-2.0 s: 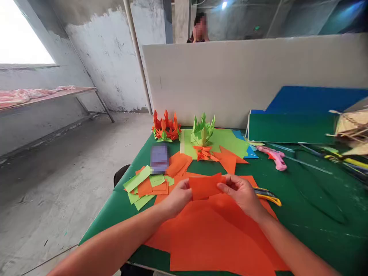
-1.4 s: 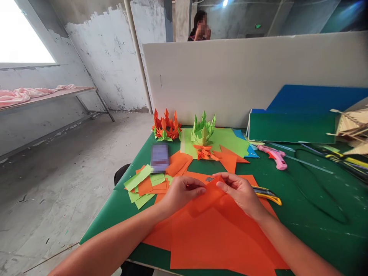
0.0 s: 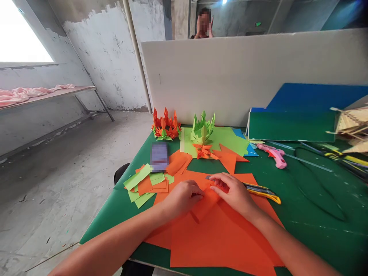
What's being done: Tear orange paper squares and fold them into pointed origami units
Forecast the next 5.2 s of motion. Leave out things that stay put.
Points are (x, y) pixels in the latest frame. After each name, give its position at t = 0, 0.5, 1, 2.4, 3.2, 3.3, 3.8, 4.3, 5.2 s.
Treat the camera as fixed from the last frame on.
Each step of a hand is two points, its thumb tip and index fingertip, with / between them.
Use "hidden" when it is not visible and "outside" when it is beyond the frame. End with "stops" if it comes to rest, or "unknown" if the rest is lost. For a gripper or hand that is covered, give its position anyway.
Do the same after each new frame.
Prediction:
small orange paper rectangle: (205, 202) (203, 208) (203, 208) (204, 205) (203, 191) (204, 191) (207, 185) (205, 189) (202, 186)
left hand: (200, 196)/(206, 200) (199, 197)/(205, 200) (199, 196)/(204, 204) (199, 197)/(204, 202) (199, 183)/(204, 180) (199, 182)/(205, 179) (199, 186)/(200, 190) (200, 196)/(198, 200) (193, 188)/(194, 191)
right hand: (212, 185)/(209, 181) (209, 206)/(206, 207) (210, 201)/(209, 204) (211, 206)/(219, 215) (211, 191)/(205, 180) (215, 186)/(207, 181) (219, 190)/(215, 193) (215, 198)/(212, 202) (213, 190)/(210, 196)

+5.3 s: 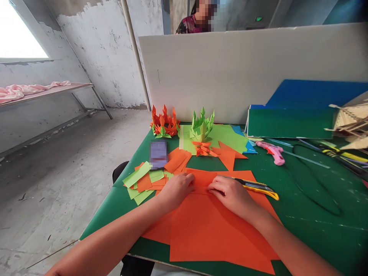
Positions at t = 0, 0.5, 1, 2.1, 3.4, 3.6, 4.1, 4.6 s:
left hand: (192, 184)/(192, 189) (190, 183)/(191, 188) (190, 182)/(190, 190) (196, 208)/(203, 193) (197, 209)/(201, 196) (197, 209)/(200, 198) (192, 193)/(197, 199) (189, 192)/(196, 198)
right hand: (212, 187)/(208, 193) (213, 188)/(209, 194) (214, 189)/(209, 193) (214, 190)/(209, 194) (212, 193)/(209, 197) (212, 193)/(212, 199) (213, 195)/(214, 202) (215, 196)/(214, 202)

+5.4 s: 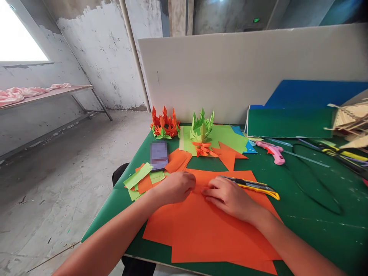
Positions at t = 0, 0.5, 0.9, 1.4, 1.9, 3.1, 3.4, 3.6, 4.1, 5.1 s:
left hand: (188, 187)/(193, 193) (199, 191)/(199, 194) (199, 190)/(200, 194) (200, 190)/(199, 193) (197, 191)/(197, 196) (197, 190)/(199, 195) (197, 189)/(199, 195) (198, 190)/(199, 192) (197, 191)/(199, 194) (199, 194)/(205, 194)
right hand: (208, 194)/(204, 193) (209, 182)/(204, 172) (211, 177)/(205, 175) (207, 185)/(204, 191) (209, 186)/(205, 191) (212, 187)/(204, 189) (214, 187)/(204, 189) (215, 187)/(205, 189) (226, 181)/(216, 184) (216, 182)/(204, 183)

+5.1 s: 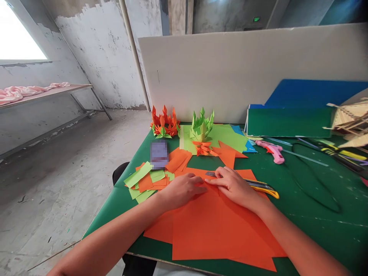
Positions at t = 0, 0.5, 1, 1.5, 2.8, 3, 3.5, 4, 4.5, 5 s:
small orange paper rectangle: (207, 187) (207, 185) (208, 187) (208, 187) (202, 186) (202, 188) (199, 190) (201, 189) (193, 176) (206, 187)
left hand: (200, 192)/(205, 192) (200, 193)/(207, 193) (200, 193)/(209, 194) (201, 193)/(208, 193) (192, 187)/(196, 186) (196, 182)/(198, 178) (202, 173)/(195, 170) (208, 180)/(212, 177) (196, 169)/(199, 161) (203, 175)/(211, 172)
right hand: (216, 181)/(204, 182) (212, 181)/(208, 177) (213, 181)/(207, 182) (216, 182)/(211, 183) (212, 184)/(207, 182) (210, 186)/(206, 180) (206, 190)/(198, 189) (208, 188)/(198, 187) (211, 195)/(201, 196) (210, 192)/(201, 192)

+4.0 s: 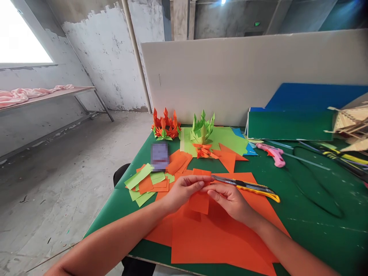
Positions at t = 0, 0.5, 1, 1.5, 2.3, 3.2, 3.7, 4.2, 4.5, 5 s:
small orange paper rectangle: (201, 192) (193, 179) (206, 190) (210, 189) (214, 179) (206, 185) (207, 191) (209, 194) stops
left hand: (208, 183)/(212, 180) (196, 171)/(199, 164) (203, 178)/(211, 175) (207, 188)/(216, 179) (210, 192)/(209, 191) (208, 188)/(201, 174) (208, 185)/(206, 180) (209, 187)/(206, 188) (210, 187)/(205, 189) (210, 188)/(204, 190)
right hand: (208, 191)/(198, 190) (211, 198)/(201, 199) (210, 195)/(201, 195) (209, 195)/(206, 199) (216, 189)/(211, 188) (208, 190)/(220, 198) (211, 185)/(209, 183) (210, 184)/(214, 191) stops

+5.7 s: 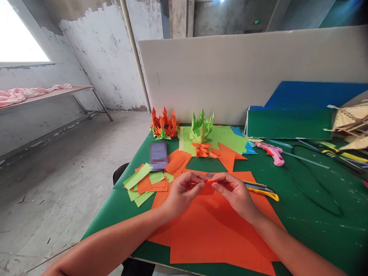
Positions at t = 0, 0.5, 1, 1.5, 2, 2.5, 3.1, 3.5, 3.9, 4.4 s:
small orange paper rectangle: (208, 187) (208, 182) (210, 183) (209, 188) (207, 189) (206, 189) (206, 192) (206, 190) (204, 187) (201, 184)
left hand: (204, 183)/(202, 187) (200, 185)/(201, 189) (204, 189)/(205, 193) (205, 182)/(201, 187) (202, 183)/(201, 185) (203, 185)/(202, 186) (205, 184)/(201, 188) (202, 179)/(197, 184) (201, 176)/(196, 181) (199, 174)/(194, 179)
right hand: (212, 183)/(212, 183) (216, 179)/(214, 176) (216, 180)/(213, 181) (218, 181)/(222, 188) (213, 183)/(217, 187) (214, 184)/(218, 190) (213, 183)/(217, 190) (212, 181)/(217, 190) (209, 184)/(216, 193) (205, 191)/(211, 200)

